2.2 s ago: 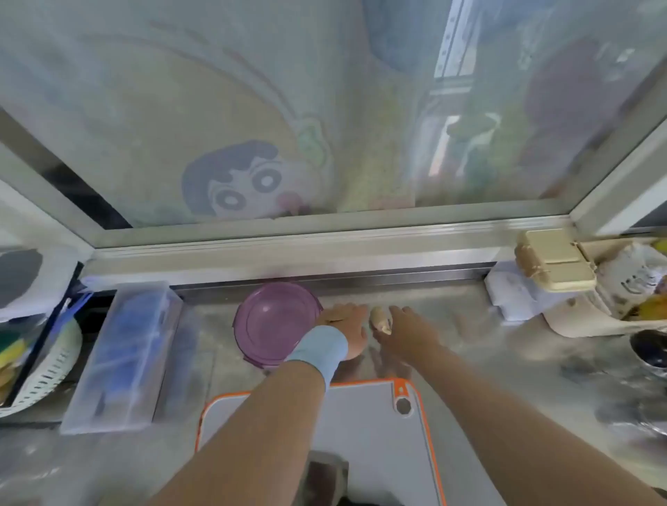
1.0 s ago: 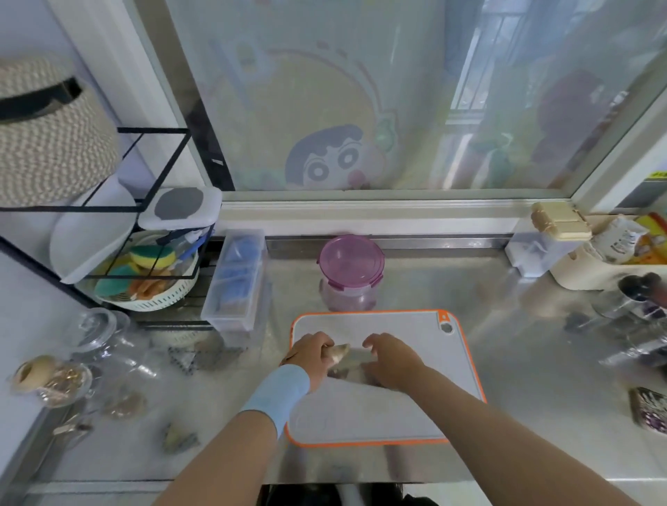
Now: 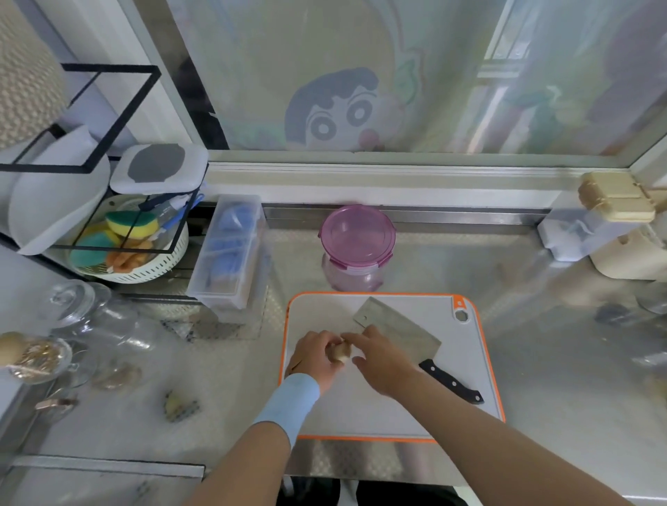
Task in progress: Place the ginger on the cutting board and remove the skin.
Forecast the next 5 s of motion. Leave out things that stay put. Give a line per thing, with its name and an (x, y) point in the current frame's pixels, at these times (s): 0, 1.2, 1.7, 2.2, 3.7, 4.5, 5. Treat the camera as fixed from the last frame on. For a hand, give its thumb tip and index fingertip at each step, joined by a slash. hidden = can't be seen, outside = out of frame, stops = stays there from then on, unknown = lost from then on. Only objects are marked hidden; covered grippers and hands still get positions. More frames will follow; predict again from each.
piece of ginger root: (338, 351) (340, 365) stops
cleaver with black handle: (412, 343) (361, 342) (341, 353) (336, 354) (344, 360) (345, 359) (341, 355)
left hand: (341, 360)/(338, 341) (329, 365)/(332, 368) (331, 372)/(340, 365) (318, 393)/(345, 372) (322, 386)/(344, 367) (323, 382)/(341, 362) (327, 379)/(339, 363)
right hand: (353, 354)/(342, 332) (382, 365)/(372, 354) (369, 374)/(355, 361) (370, 374)/(356, 361) (387, 387)/(369, 379) (382, 378)/(377, 387) (381, 375)/(376, 383)

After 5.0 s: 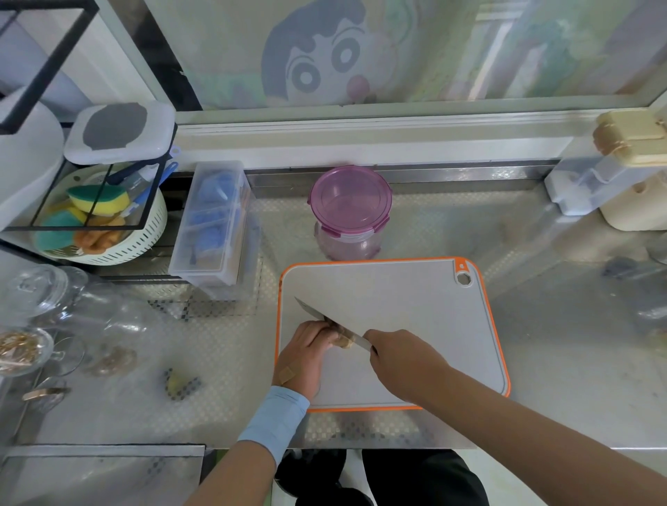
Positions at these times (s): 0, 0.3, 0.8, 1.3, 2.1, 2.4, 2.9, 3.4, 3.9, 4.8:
cleaver with black handle: (338, 328) (336, 324) (334, 322) (333, 323) (367, 289) (370, 291) (371, 281) (371, 281) (371, 281) (394, 304)
long strip of ginger skin: hidden hidden hidden hidden (356, 324) (349, 325) (350, 316) (316, 294) (302, 280) (294, 285)
left hand: (326, 352)/(337, 335) (328, 352)/(337, 334) (328, 351)/(337, 336) (328, 351)/(341, 340) (344, 340)/(346, 327) (338, 316)/(342, 316) (342, 314)/(346, 312) (313, 303)/(314, 295) (295, 288)/(297, 287) (351, 340)/(345, 336)
right hand: (382, 345)/(377, 354) (379, 340)/(375, 348) (373, 337)/(371, 347) (373, 346)/(371, 353) (392, 303)/(388, 292) (394, 312)/(384, 284) (369, 320)/(362, 300) (324, 298)/(320, 291) (309, 272)/(302, 269) (428, 350)/(415, 311)

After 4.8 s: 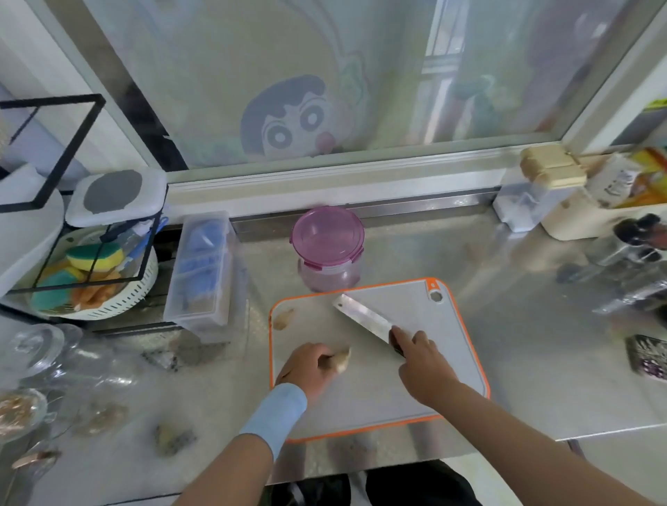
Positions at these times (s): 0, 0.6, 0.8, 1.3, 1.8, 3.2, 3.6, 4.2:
piece of ginger root: (337, 361) (350, 365) (351, 366) (357, 363) (357, 367) (353, 358) (349, 357) (343, 355)
left hand: (342, 364)/(335, 361) (352, 369)/(356, 366) (349, 371)/(354, 364) (353, 363)/(361, 348) (357, 370)/(355, 359) (349, 370)/(355, 359) (349, 368)/(351, 356) (345, 367)/(346, 358)
right hand: (412, 365)/(396, 330) (393, 350)/(385, 333) (395, 350)/(381, 332) (397, 343)/(384, 332) (393, 341)/(380, 332) (385, 339)/(373, 325) (385, 337)/(374, 324) (379, 339)/(367, 326)

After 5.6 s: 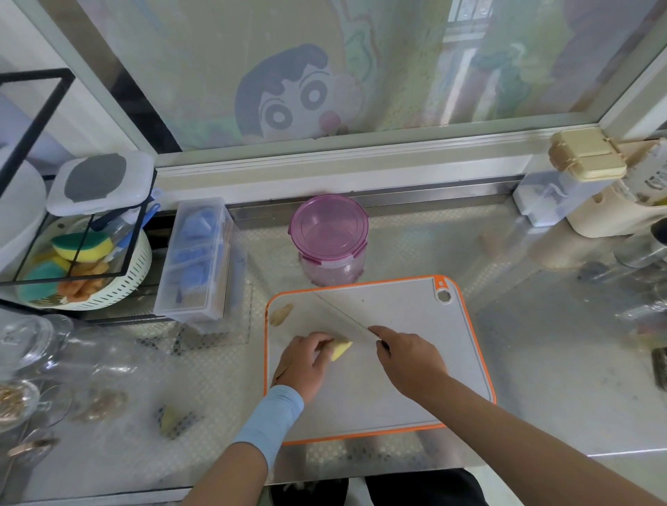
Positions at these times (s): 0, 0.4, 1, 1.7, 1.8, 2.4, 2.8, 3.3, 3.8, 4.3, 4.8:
piece of ginger root: (338, 349) (340, 353) (350, 384) (346, 366) stops
cleaver with black handle: (351, 320) (349, 318) (359, 319) (349, 342) (346, 344) (343, 359) (345, 360) (345, 359) (345, 358) (348, 357) (340, 353)
left hand: (329, 346)/(331, 337) (335, 359)/(339, 349) (340, 376)/(369, 371) (344, 369)/(346, 370) (346, 369)/(347, 369) (340, 371)/(345, 370) (341, 370)/(344, 368) (339, 378)/(344, 370) (340, 372)/(344, 369) (339, 376)/(344, 371) (342, 368)/(346, 369)
right hand: (381, 337)/(370, 321) (378, 336)/(367, 320) (388, 339)/(378, 324) (379, 352)/(369, 337) (380, 355)/(369, 340) (381, 378)/(372, 367) (385, 382)/(373, 370) (393, 383)/(380, 373) (391, 377)/(377, 369) (390, 373)/(381, 373) (380, 370)/(370, 365)

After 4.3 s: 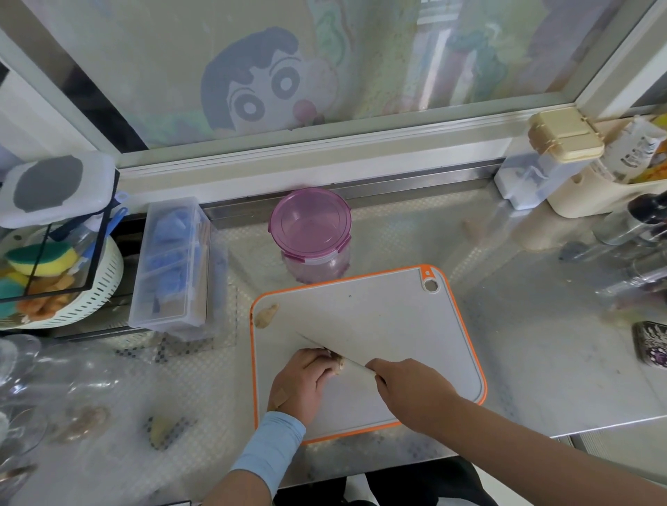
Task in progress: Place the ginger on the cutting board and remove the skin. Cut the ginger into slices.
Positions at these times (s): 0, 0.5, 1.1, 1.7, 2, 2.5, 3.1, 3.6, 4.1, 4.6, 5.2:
cleaver with black handle: (338, 356) (330, 352) (337, 361) (360, 312) (347, 306) (330, 306) (326, 310) (337, 345) (333, 359) stops
small ginger end piece: hidden (338, 349) (338, 349) (336, 344) (333, 340) (307, 323) (275, 303) stops
left hand: (330, 375)/(335, 370) (333, 368)/(337, 368) (332, 369)/(335, 366) (339, 339)/(340, 334) (334, 338)/(336, 341) (260, 294)/(266, 298) (301, 338)/(304, 333) (332, 373)/(339, 367) stops
right hand: (381, 369)/(372, 369) (371, 367)/(361, 362) (384, 378)/(371, 368) (391, 332)/(381, 331) (378, 324)/(370, 325) (361, 322)/(352, 320) (359, 325)/(350, 324) (374, 360)/(362, 351) (378, 377)/(366, 364) (381, 373)/(370, 368) (381, 374)/(369, 369)

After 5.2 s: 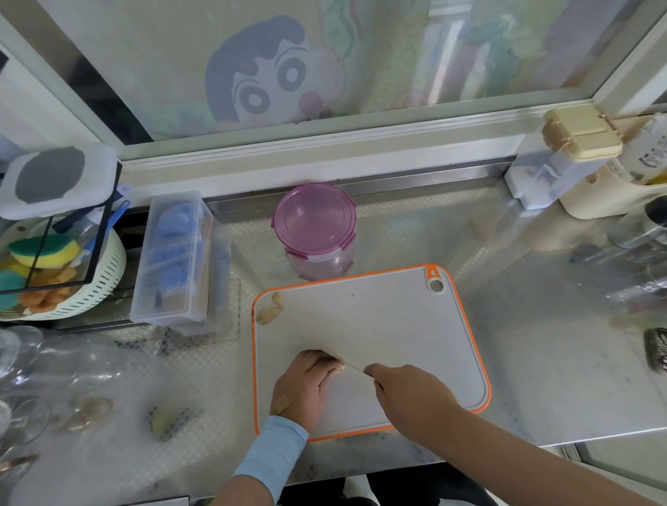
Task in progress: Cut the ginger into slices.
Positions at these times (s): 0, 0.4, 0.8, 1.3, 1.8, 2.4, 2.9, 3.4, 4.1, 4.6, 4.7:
cleaver with black handle: (336, 358) (335, 349) (328, 355) (335, 359) (336, 359) (338, 357) (324, 345) (328, 356) (339, 363) stops
right hand: (383, 375)/(371, 370) (370, 363)/(367, 367) (371, 371)/(360, 360) (382, 379)/(370, 368) (383, 379)/(372, 374) (380, 374)/(372, 376) (359, 359)/(353, 356) (369, 372)/(357, 364) (388, 384)/(374, 375) (390, 389)/(376, 382) (389, 387)/(376, 381)

